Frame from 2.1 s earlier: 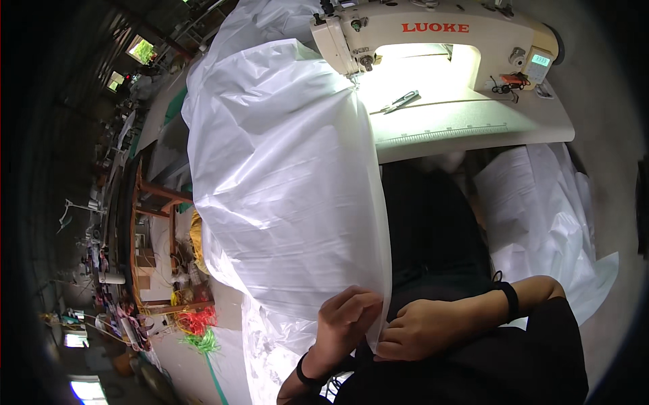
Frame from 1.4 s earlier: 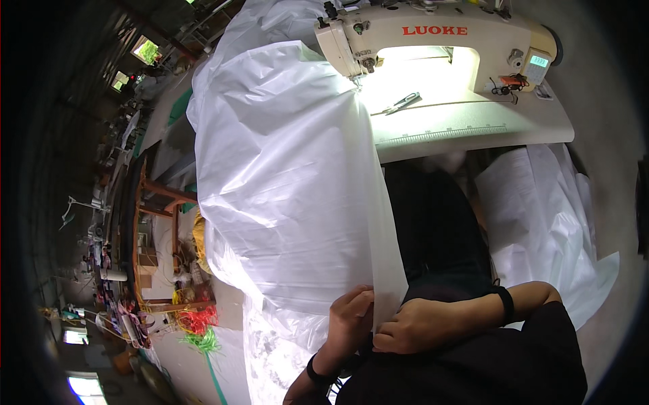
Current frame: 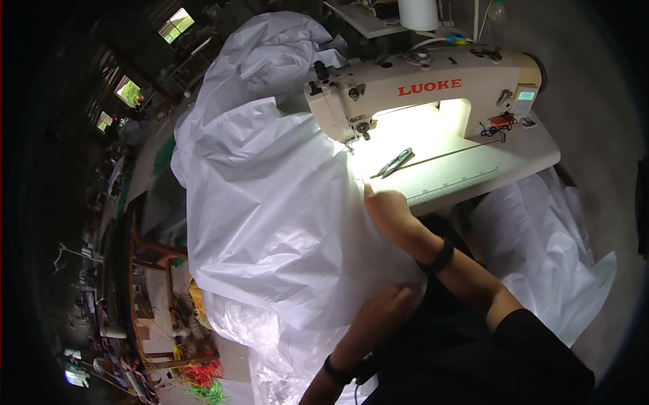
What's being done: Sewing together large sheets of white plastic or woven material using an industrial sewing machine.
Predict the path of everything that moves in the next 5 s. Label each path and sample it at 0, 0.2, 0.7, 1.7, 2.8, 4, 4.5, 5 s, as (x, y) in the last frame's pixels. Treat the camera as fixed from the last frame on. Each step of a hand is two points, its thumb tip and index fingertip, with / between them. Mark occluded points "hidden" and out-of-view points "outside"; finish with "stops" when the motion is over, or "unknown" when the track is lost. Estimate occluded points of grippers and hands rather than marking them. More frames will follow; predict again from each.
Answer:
large white plastic sheet: (282, 213) (284, 211) (285, 207) (275, 198) (279, 201) (275, 203) (277, 198) (279, 198)
left hand: (401, 305)/(400, 301) (333, 329)/(329, 327) (302, 324)/(297, 318) (343, 321)/(349, 308) (375, 231)/(376, 225) (380, 231)/(382, 224) (309, 295)/(276, 292) (232, 269)/(223, 266)
right hand: (379, 205)/(370, 183) (397, 237)/(388, 213) (392, 254)/(382, 227) (376, 211)/(367, 188) (389, 209)/(390, 203) (399, 224)/(398, 227) (392, 219)/(383, 203) (374, 217)/(366, 195)

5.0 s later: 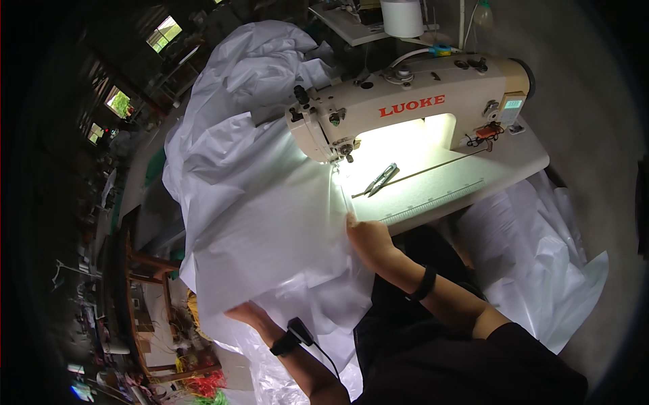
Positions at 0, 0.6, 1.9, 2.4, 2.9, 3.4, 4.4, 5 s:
large white plastic sheet: (269, 218) (262, 213) (240, 198) (233, 214) (241, 266) (253, 247) (256, 246) (276, 243)
left hand: (228, 288)/(219, 284) (226, 240)/(215, 238) (243, 227)/(236, 225) (224, 226)/(218, 218) (275, 338)/(245, 347) (166, 395)/(163, 391) (209, 289)/(204, 288) (363, 373)/(370, 355)
right hand: (362, 232)/(353, 210) (354, 198)/(346, 181) (328, 275)/(326, 273) (340, 291)/(336, 280) (281, 311)/(286, 305) (365, 296)/(356, 280) (369, 282)/(365, 282) (401, 282)/(402, 280)

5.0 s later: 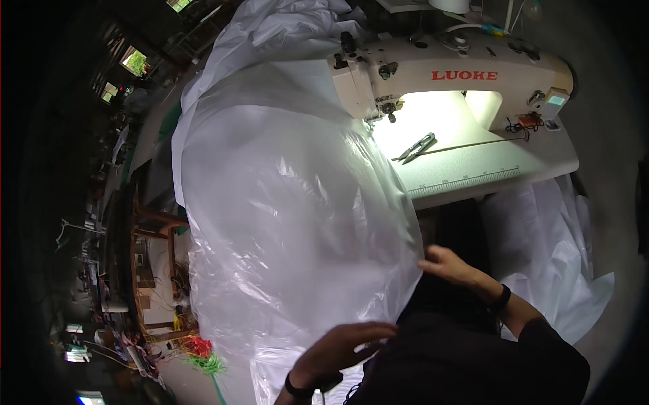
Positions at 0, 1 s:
left hand: (372, 352)/(382, 334) (286, 261)/(283, 255)
right hand: (421, 260)/(421, 257) (413, 276)/(408, 275)

